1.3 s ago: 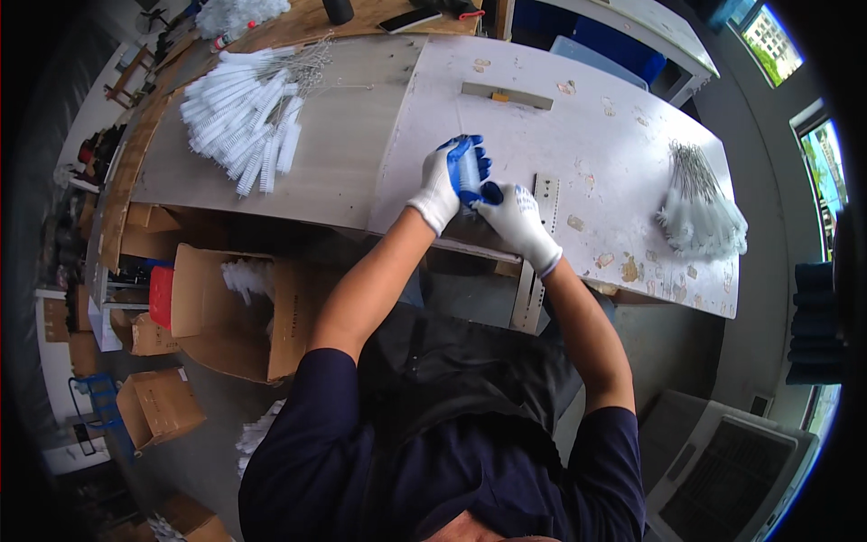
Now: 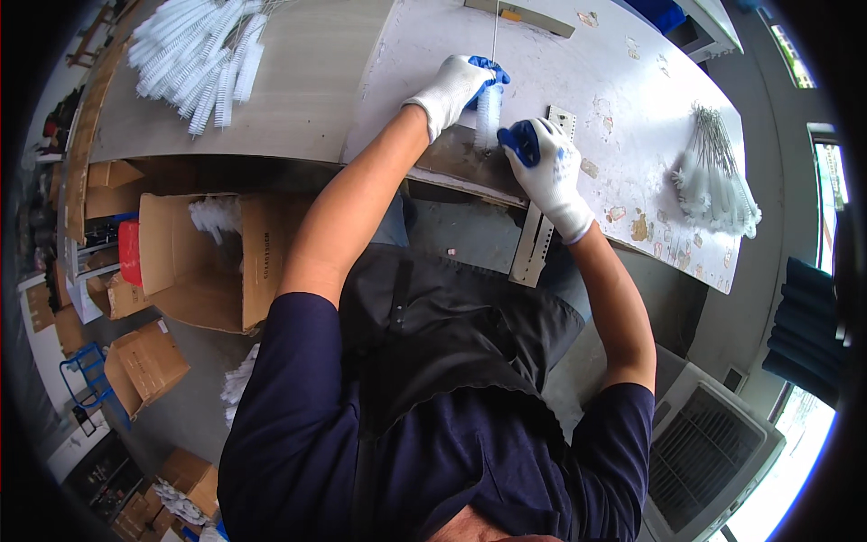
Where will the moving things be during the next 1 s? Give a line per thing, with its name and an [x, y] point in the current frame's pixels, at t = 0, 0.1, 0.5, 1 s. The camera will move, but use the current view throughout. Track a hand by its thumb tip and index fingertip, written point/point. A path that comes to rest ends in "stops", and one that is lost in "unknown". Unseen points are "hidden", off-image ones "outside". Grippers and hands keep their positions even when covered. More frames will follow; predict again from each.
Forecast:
white bottle brush with wire handle: [488, 111] [491, 113] [494, 101] [479, 135]
left hand: [499, 76]/[509, 80] [500, 80]/[511, 83] [499, 82]/[510, 87] [483, 99]/[490, 99]
right hand: [502, 143]/[515, 134] [507, 160]/[515, 132] [497, 154]/[485, 135] [490, 168]/[496, 162]

